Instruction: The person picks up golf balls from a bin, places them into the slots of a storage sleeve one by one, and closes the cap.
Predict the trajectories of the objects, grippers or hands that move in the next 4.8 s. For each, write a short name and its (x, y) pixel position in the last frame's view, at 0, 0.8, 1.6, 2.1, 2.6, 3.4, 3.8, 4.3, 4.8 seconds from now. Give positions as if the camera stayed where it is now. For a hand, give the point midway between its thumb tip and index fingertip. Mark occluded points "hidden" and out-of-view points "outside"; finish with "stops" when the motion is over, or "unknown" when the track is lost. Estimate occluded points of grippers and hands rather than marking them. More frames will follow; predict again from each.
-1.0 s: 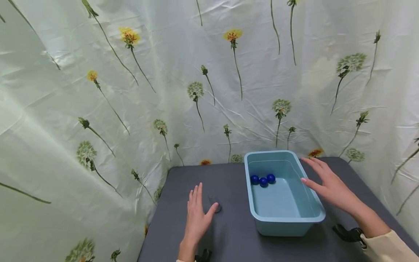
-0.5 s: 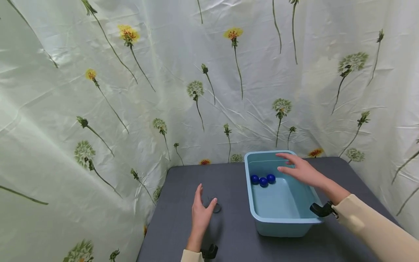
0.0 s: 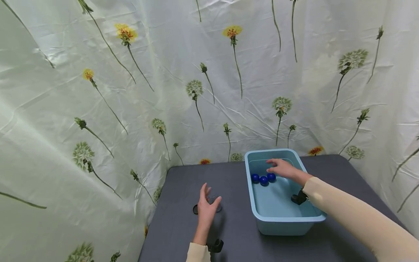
blue golf ball: (272, 177) (270, 177) (274, 186) (276, 187) (274, 182) (268, 182) (261, 186) (255, 194) (255, 197)
clear plastic storage sleeve: (216, 202) (218, 200) (217, 210) (215, 210) (216, 206) (225, 204) (235, 202) (239, 204) (241, 206)
left hand: (211, 191) (222, 199) (222, 203) (220, 206) (222, 202) (232, 199) (237, 200) (242, 204) (244, 206)
right hand: (266, 168) (269, 179) (276, 191) (276, 192) (272, 188) (263, 187) (255, 190) (248, 198) (249, 201)

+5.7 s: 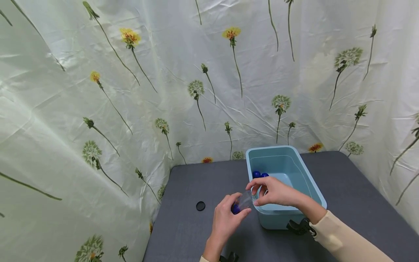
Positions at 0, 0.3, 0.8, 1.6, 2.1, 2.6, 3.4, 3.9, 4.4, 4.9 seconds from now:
blue golf ball: (264, 175) (264, 175) (264, 175) (264, 175) (262, 177) (257, 182) (259, 188) (263, 183) (268, 180) (264, 185)
right hand: (249, 198) (250, 193) (257, 163) (267, 173) (265, 180) (260, 186) (260, 192) (265, 188) (268, 185) (263, 192)

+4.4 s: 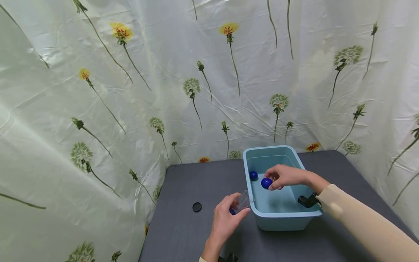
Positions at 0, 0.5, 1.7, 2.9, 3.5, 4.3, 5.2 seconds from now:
blue golf ball: (266, 183) (262, 190) (251, 199) (233, 207) (231, 207) (229, 207) (227, 208)
blue golf ball: (253, 175) (253, 175) (253, 175) (253, 175) (253, 175) (256, 186) (256, 187)
right hand: (265, 187) (261, 194) (254, 199) (252, 168) (254, 174) (255, 186) (255, 190)

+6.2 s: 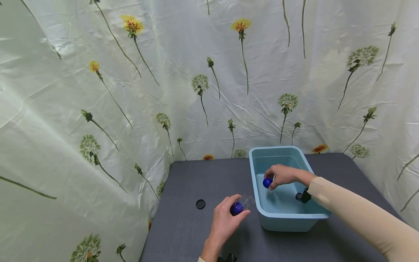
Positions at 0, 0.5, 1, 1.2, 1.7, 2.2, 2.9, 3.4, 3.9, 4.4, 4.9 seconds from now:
blue golf ball: hidden hidden hidden hidden hidden hidden hidden (222, 219) (206, 232) (189, 248) (180, 255)
blue golf ball: (237, 208) (238, 209) (241, 210) (241, 209) (240, 208) (240, 208) (239, 208) (225, 215) (210, 225) (193, 241) (183, 248)
blue golf ball: (268, 183) (270, 182) (271, 185) (269, 185) (265, 192) (260, 196) (248, 202) (231, 207) (216, 218) (199, 232) (189, 239)
clear plastic storage sleeve: (241, 205) (242, 206) (244, 207) (244, 206) (244, 206) (243, 205) (242, 206) (227, 212) (212, 224) (194, 239) (185, 245)
left hand: (245, 205) (247, 205) (249, 206) (249, 205) (249, 205) (249, 205) (246, 207) (231, 211) (216, 222) (200, 236) (189, 244)
right hand: (266, 187) (267, 186) (268, 189) (266, 189) (261, 195) (257, 199) (253, 200) (244, 200) (225, 204) (206, 206) (202, 202)

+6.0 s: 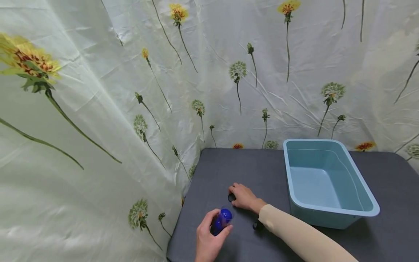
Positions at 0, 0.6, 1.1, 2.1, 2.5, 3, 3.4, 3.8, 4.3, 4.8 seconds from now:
blue golf ball: (219, 223) (228, 221) (237, 216) (252, 217) (257, 220) (262, 225) (261, 222) (259, 218) (258, 214) (258, 218)
blue golf ball: (225, 216) (234, 214) (243, 211) (258, 211) (263, 214) (269, 220) (260, 220) (260, 215) (263, 206) (265, 211)
clear plastic storage sleeve: (221, 221) (230, 219) (239, 215) (254, 215) (259, 218) (265, 222) (260, 221) (260, 215) (260, 211) (261, 215)
round black cap: (232, 197) (240, 208) (256, 209) (277, 210) (282, 210) (277, 216) (275, 212) (272, 206) (268, 198) (274, 204)
left hand: (225, 219) (234, 217) (242, 214) (259, 214) (263, 217) (268, 223) (266, 217) (265, 211) (264, 209) (267, 214)
right hand: (228, 200) (233, 213) (248, 214) (264, 208) (266, 208) (266, 220) (263, 213) (263, 205) (260, 198) (265, 206)

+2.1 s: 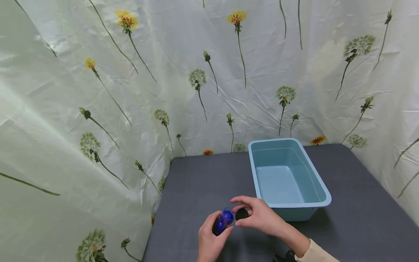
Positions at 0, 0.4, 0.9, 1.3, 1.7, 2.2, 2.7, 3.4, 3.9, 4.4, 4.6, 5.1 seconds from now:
blue golf ball: (221, 225) (226, 227) (231, 231) (230, 228) (228, 225) (226, 221) (226, 225) (225, 226) hidden hidden hidden hidden
blue golf ball: (227, 218) (231, 220) (238, 225) (230, 226) (229, 221) (230, 212) (233, 217) (231, 218) (214, 203) hidden hidden hidden
clear plastic storage sleeve: (223, 222) (228, 224) (234, 228) (229, 227) (229, 221) (228, 217) (229, 221) (228, 222) (213, 204) (195, 194) (188, 194) (187, 201)
round black cap: (242, 215) (246, 214) (243, 221) (240, 217) (236, 212) (232, 205) (237, 210) (237, 212) (215, 195) (195, 186) (187, 185) (186, 193)
left hand: (227, 221) (232, 223) (237, 228) (235, 222) (234, 216) (232, 214) (235, 219) (234, 221) (217, 200) (197, 191) (189, 190) (187, 198)
right hand: (231, 214) (233, 214) (234, 226) (230, 219) (230, 211) (226, 204) (231, 213) (231, 215) (240, 206) (257, 200) (262, 199) (265, 197)

